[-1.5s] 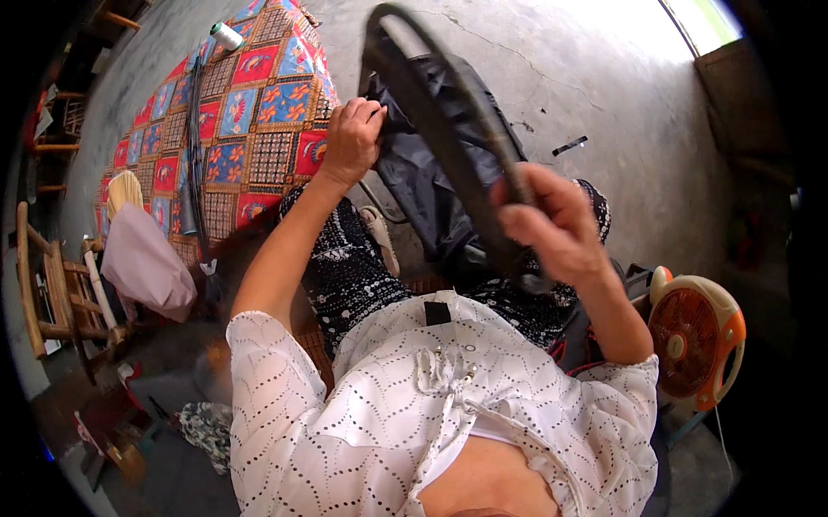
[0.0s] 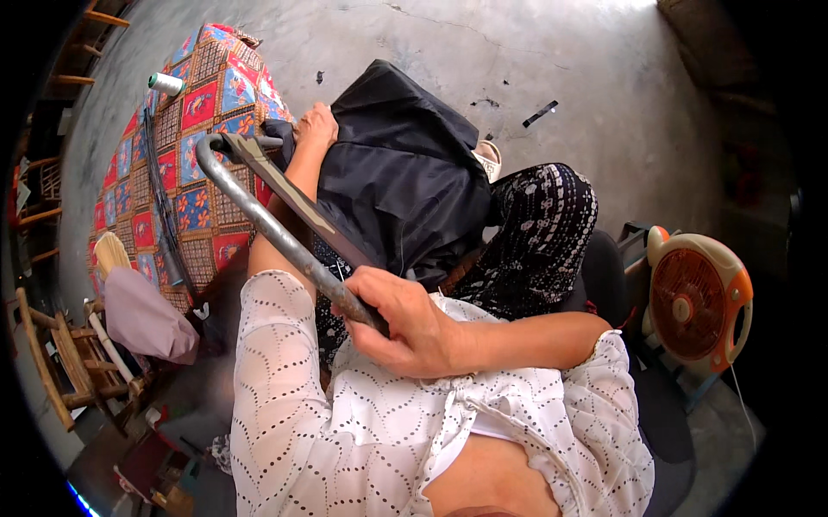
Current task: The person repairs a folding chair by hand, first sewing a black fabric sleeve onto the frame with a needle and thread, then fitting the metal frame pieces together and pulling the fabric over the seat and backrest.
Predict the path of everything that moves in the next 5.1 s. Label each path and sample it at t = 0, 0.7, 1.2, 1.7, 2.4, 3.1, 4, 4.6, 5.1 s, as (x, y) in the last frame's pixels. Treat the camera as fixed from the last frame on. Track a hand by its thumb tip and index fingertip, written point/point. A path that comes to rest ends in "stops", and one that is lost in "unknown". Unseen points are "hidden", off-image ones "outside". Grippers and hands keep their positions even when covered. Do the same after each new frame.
folding chair with black fabric seat: (382, 174) (355, 194) (363, 212) (365, 221) (397, 178) (412, 130) (417, 91) (433, 111) (416, 134)
needle and thread: hidden (312, 281) (391, 260) (609, 88) (721, 289) hidden hidden hidden hidden
left hand: (328, 110)/(319, 112) (301, 212)/(314, 210) (277, 253)/(292, 223) (351, 293)/(354, 284) (413, 24)/(419, 37) outside outside (462, 177)/(477, 164) (434, 254)/(448, 232)
right hand: (359, 320)/(353, 301) (321, 338)/(322, 315) (402, 241)/(401, 235) (646, 73)/(627, 47) unknown

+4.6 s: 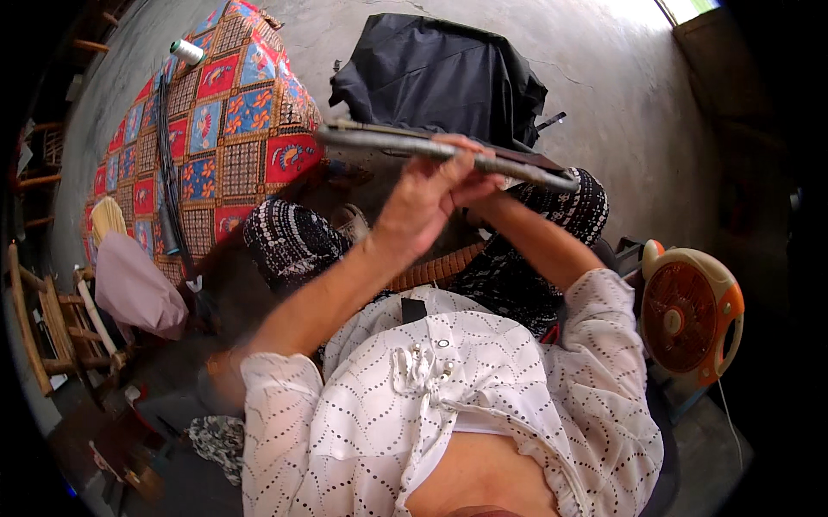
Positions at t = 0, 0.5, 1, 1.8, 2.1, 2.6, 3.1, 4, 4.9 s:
folding chair with black fabric seat: (437, 97) (419, 119) (420, 115) (406, 115) (418, 104) (446, 111) (439, 108) (429, 115) (434, 109)
left hand: (462, 155)/(476, 146) (429, 230)/(444, 210) (438, 224)/(452, 203) (335, 125)/(312, 113) (355, 151)/(350, 139) (353, 116)/(331, 125) (340, 97)/(352, 98) (322, 71)/(332, 90) (334, 50)/(322, 65)
right hand: (435, 187)/(423, 171) (438, 138)/(431, 149) (439, 153)/(428, 158) (534, 156)/(527, 153) (573, 131)/(559, 120) (571, 84)/(572, 76) (487, 30)/(499, 33) (495, 47)/(506, 54) (496, 36)/(507, 36)

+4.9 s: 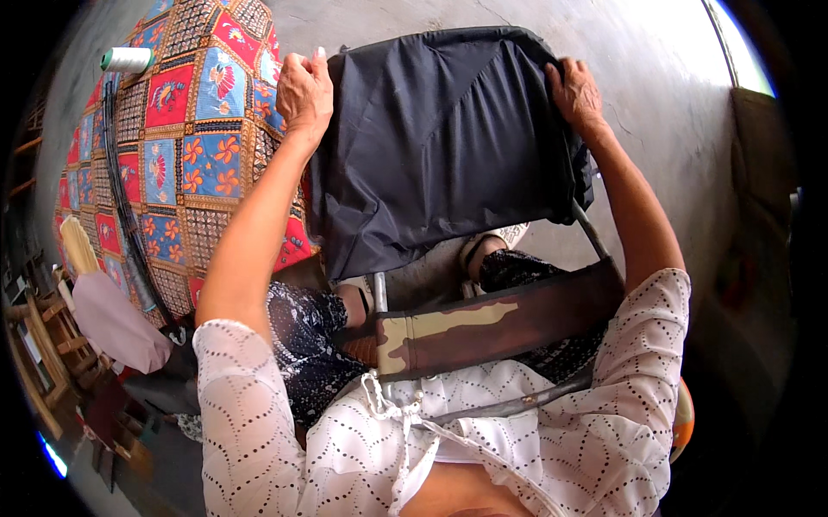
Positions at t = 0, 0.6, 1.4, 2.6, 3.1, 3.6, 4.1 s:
folding chair with black fabric seat: (453, 174) (452, 180) (452, 180) (452, 180) (452, 180) (419, 183) (423, 184)
left hand: (327, 52)/(310, 68) (394, 194)/(388, 133) (432, 200)/(446, 155) (426, 218)/(441, 176) (360, 218)/(355, 206) (348, 210)/(364, 201) (350, 225)/(367, 218)
right hand: (549, 65)/(562, 65) (491, 150)/(483, 103) unknown

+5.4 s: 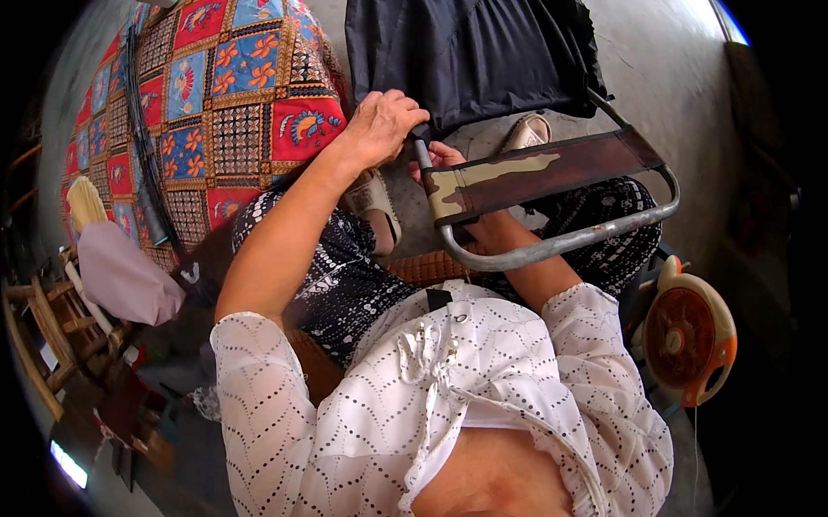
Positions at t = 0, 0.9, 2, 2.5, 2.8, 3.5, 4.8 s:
folding chair with black fabric seat: (479, 90) (478, 87) (479, 79) (475, 78) (486, 71) (536, 82) outside
left hand: (397, 131)/(422, 114) (397, 128)/(420, 118) (377, 114)/(398, 108) (423, 123)/(423, 115) (449, 118)/(446, 98) (550, 206)/(571, 179) (430, 126)/(422, 120)
right hand: (431, 143)/(415, 155) (428, 132)/(434, 136) (567, 96)/(566, 103) (571, 105)/(562, 94) (547, 123)/(541, 122) (556, 147)/(554, 131) (693, 33)/(685, 40)

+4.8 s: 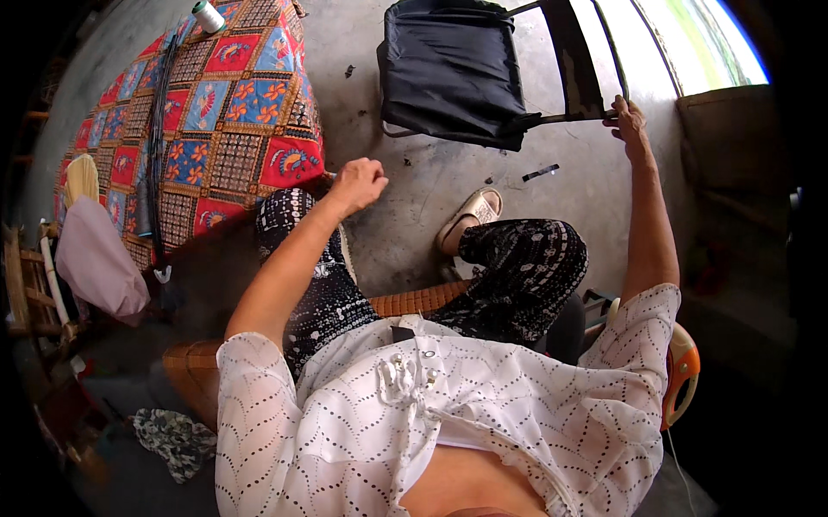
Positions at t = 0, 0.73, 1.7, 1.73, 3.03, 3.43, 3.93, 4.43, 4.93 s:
left hand: (385, 180)/(379, 175) (396, 197)/(391, 190) (389, 219)/(384, 206) (386, 221)/(381, 208) (374, 230)/(373, 211) (369, 227)/(367, 210) (356, 234)/(355, 218) (354, 231)/(353, 216) (361, 235)/(364, 216)
right hand: (617, 96)/(612, 105) (621, 93)/(618, 98) (423, 118)/(436, 88) (423, 118)/(434, 88) (433, 120)/(434, 89) (437, 119)/(435, 88) (433, 118)/(432, 91) (434, 126)/(429, 96) (437, 133)/(430, 101)

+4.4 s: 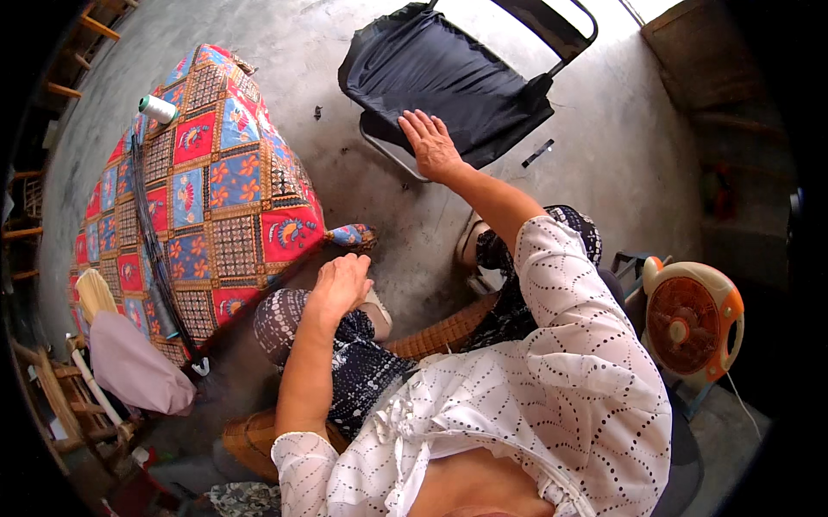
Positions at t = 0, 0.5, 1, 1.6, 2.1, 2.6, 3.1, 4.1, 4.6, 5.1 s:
folding chair with black fabric seat: (453, 84) (453, 84) (453, 84) (453, 84) (453, 84) (452, 82) (450, 71) (441, 143) (429, 125) (440, 124)
left hand: (369, 283)/(364, 268) (377, 284)/(375, 266) (373, 285)/(365, 271) (367, 291)/(360, 276) (376, 274)/(370, 258) (410, 147)/(405, 151) (391, 111)/(389, 106) (464, 191)/(445, 155) (420, 118)/(411, 124) (461, 139)/(441, 129)
right hand: (418, 147)/(403, 117) (423, 153)/(406, 123) (422, 142)/(406, 114) (420, 143)/(405, 113) (480, 104)/(489, 78) (577, 10)/(596, 15) outside (481, 80)/(495, 95) (487, 38)/(492, 59) (511, 74)/(515, 96)

